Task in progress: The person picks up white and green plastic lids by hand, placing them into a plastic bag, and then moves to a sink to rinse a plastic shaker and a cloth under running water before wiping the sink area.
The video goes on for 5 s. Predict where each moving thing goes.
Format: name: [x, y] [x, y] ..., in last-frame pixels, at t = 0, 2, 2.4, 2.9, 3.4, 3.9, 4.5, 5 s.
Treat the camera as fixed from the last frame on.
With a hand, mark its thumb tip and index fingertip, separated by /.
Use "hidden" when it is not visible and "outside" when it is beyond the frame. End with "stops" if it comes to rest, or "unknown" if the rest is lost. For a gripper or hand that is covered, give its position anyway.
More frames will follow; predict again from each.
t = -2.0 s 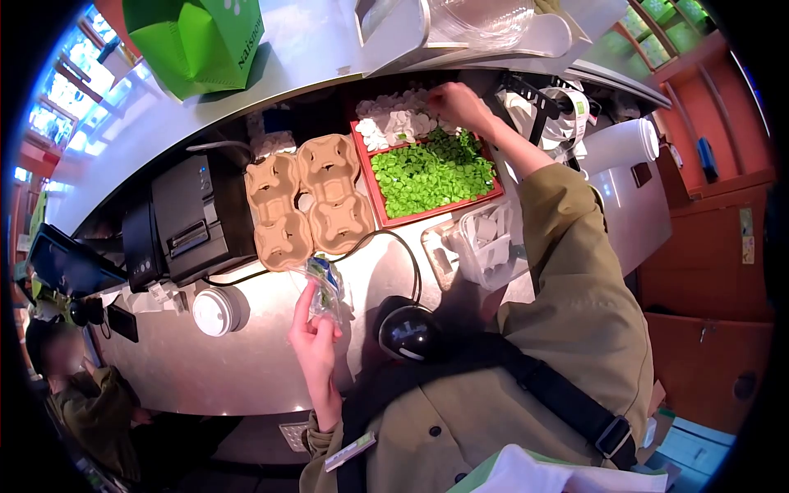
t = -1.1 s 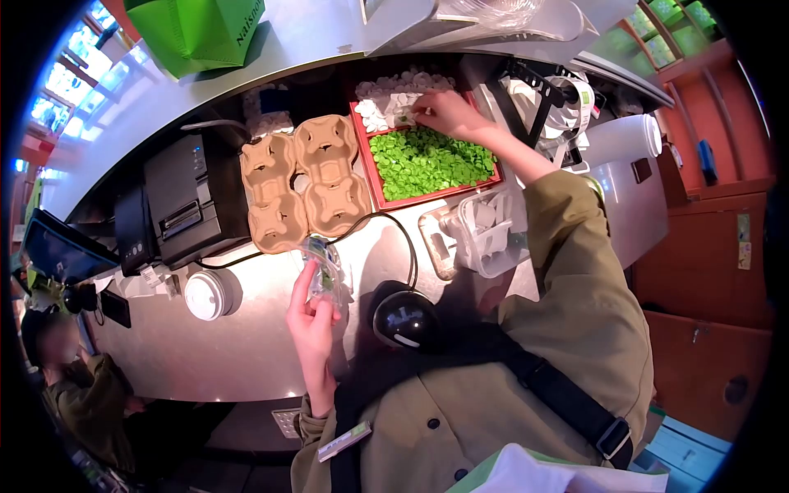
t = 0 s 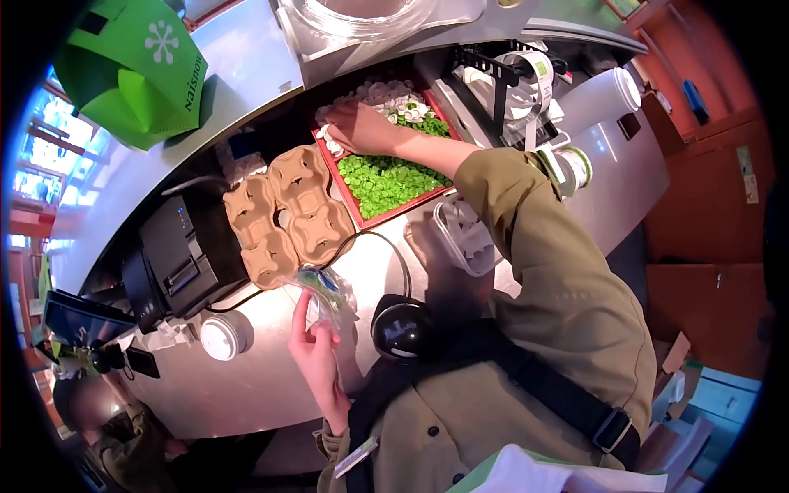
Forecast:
right hand: [332, 137]/[333, 129] [405, 114]/[398, 106] [411, 123]/[407, 117] [405, 111]/[400, 108] [412, 114]/[405, 107] [413, 123]/[407, 119] [400, 128]/[400, 123] [413, 142]/[399, 140]

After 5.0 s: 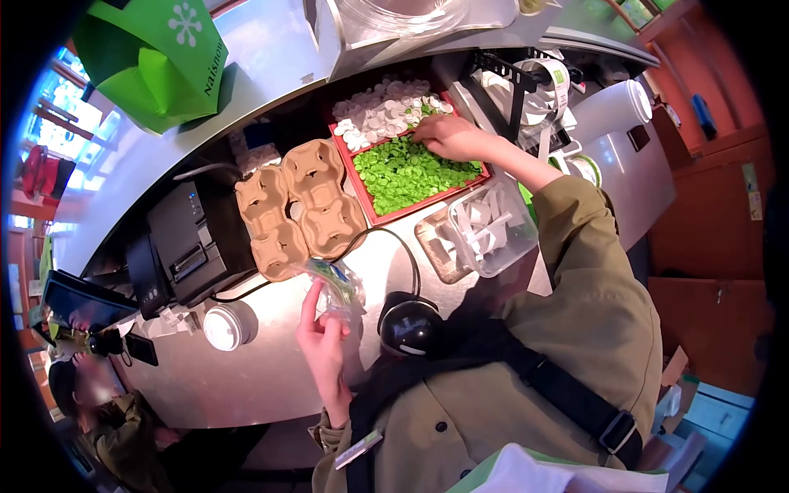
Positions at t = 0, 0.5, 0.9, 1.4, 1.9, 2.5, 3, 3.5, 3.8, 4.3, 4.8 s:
clear zip bag with blue label: [335, 285] [332, 286] [331, 293] [333, 291] [357, 287] [374, 282] [344, 279] [364, 270] [395, 307] [390, 346] [410, 389]
left hand: [334, 318]/[319, 280] [330, 322]/[316, 287] [325, 329]/[308, 294] [329, 327]/[313, 291] [336, 334]/[332, 288] [328, 288]/[324, 279] [318, 241]/[308, 232] [344, 236]/[334, 220] [362, 257]/[345, 263] [366, 315]/[342, 324] [388, 377]/[368, 388]
right hand: [430, 142]/[416, 139] [397, 100]/[400, 95] [398, 103]/[407, 100] [387, 94]/[393, 91] [388, 134]/[376, 115] [391, 252]/[388, 244] [329, 235]/[313, 206] [354, 221]/[352, 199] [382, 244]/[383, 236] [383, 293]/[392, 291] [419, 343]/[424, 335]

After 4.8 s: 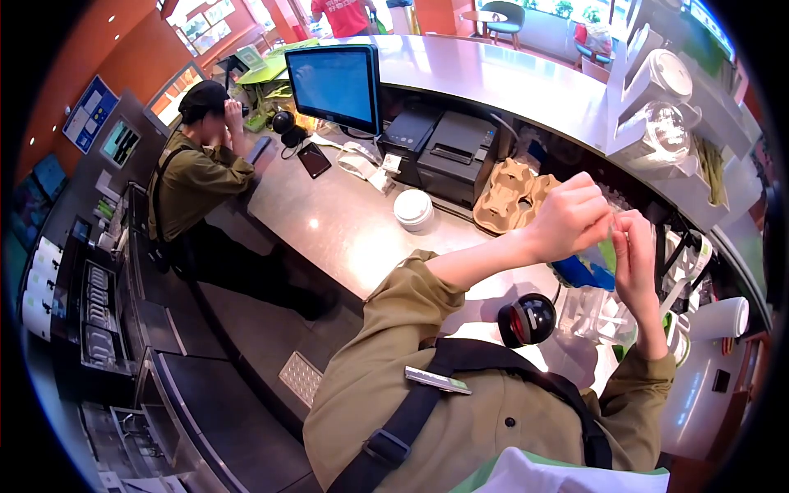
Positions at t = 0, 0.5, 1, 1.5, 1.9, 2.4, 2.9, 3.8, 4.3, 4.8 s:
clear zip bag with blue label: [589, 259] [581, 238] [564, 277] [614, 184] hidden hidden hidden hidden hidden hidden
left hand: [606, 221]/[596, 219] [558, 186]/[551, 190] [566, 224]/[569, 220] [539, 258]/[560, 257] [634, 478]/[629, 482] [657, 485]/[654, 484] [699, 461]/[696, 459] unknown
right hand: [616, 231]/[618, 232] [643, 274]/[646, 277] [588, 270]/[582, 267] [635, 183]/[629, 183] [653, 244]/[646, 234] [589, 357]/[580, 354] [593, 378]/[585, 375] [338, 487]/[338, 486] unknown

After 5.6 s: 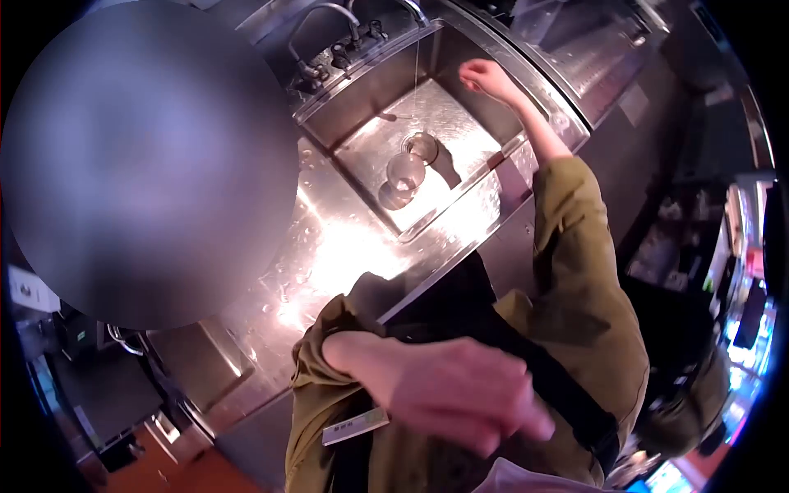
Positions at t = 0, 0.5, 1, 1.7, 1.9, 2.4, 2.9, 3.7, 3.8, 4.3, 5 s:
clear plastic shaker cup: [404, 175] [404, 175] [404, 175] [404, 175] [407, 174] [408, 178] [423, 156] [446, 83] [441, 82] [444, 94] [396, 160]
left hand: [481, 451]/[533, 429] [393, 127]/[395, 124] [429, 74]/[437, 76] [390, 114]/[391, 121] [411, 156]/[396, 146] [429, 183]/[403, 146] [441, 157]/[413, 121] [469, 76]/[437, 67] [466, 67]/[430, 64] [475, 111]/[425, 81] [385, 116]/[406, 117]
right hand: [459, 74]/[456, 74] [377, 39]/[373, 30] [420, 79]/[415, 82] [488, 79]/[487, 84] [465, 95]/[448, 103] [444, 102]/[430, 108] [496, 77]/[503, 75] [468, 100]/[456, 55] [457, 102]/[454, 56] [449, 99]/[459, 67] [475, 89]/[467, 98]

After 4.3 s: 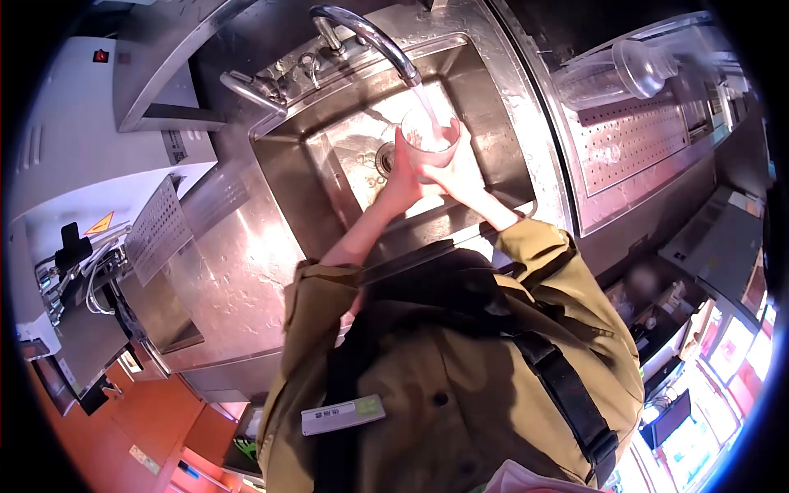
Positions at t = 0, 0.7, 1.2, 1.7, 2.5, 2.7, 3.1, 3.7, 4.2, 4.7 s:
clear plastic shaker cup: [429, 138] [355, 189] [436, 112] [442, 128] [442, 131] [420, 149] [472, 160] [670, 138] [671, 117] [670, 96]
clear plastic shaker lid: hidden hidden hidden hidden hidden hidden hidden [394, 160] [447, 142] [436, 136]
left hand: [448, 189]/[404, 128] [350, 150]/[377, 151] [445, 141]/[405, 112] [451, 160]/[413, 110] [457, 150]/[423, 104] [415, 125]/[367, 112] [420, 154]/[436, 174] [407, 172]/[409, 165] [452, 158]/[449, 156] [447, 155]/[448, 150]
right hand: [421, 167]/[456, 119] [467, 147]/[455, 152] [442, 141]/[465, 115] [455, 132]/[450, 96] [444, 182]/[454, 122] [448, 196]/[455, 148] [498, 195]/[518, 152] [704, 144]/[718, 147] [704, 103]/[710, 104] [613, 163]/[630, 161]

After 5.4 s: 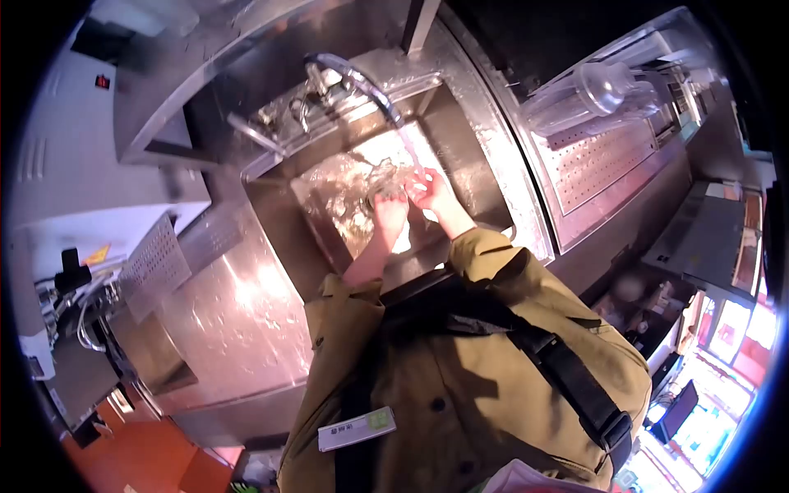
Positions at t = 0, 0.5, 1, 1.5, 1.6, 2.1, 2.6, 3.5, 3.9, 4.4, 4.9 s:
clear plastic shaker lid: [390, 182] [422, 173] [488, 189] hidden hidden hidden hidden hidden hidden hidden hidden
dark gray cloth: hidden hidden hidden hidden hidden hidden hidden [157, 396] [222, 379] [350, 317] [201, 331]
left hand: [400, 203]/[398, 203] [418, 173]/[422, 168] [454, 179]/[460, 176] [404, 222]/[388, 188] [396, 240]/[374, 202] [363, 305]/[348, 286] [173, 403]/[171, 401] [169, 404]/[160, 401] [244, 389]/[217, 374] [369, 301]/[358, 292] [190, 339]/[178, 336]
right hand: [424, 169]/[414, 173] [462, 174]/[464, 174] [516, 184]/[531, 160] [656, 99]/[649, 82] [660, 98]/[676, 108] [348, 244]/[338, 217] [264, 362]/[260, 347] [146, 447]/[150, 449] [224, 444]/[223, 441] [436, 408]/[426, 407] [398, 361]/[386, 359]

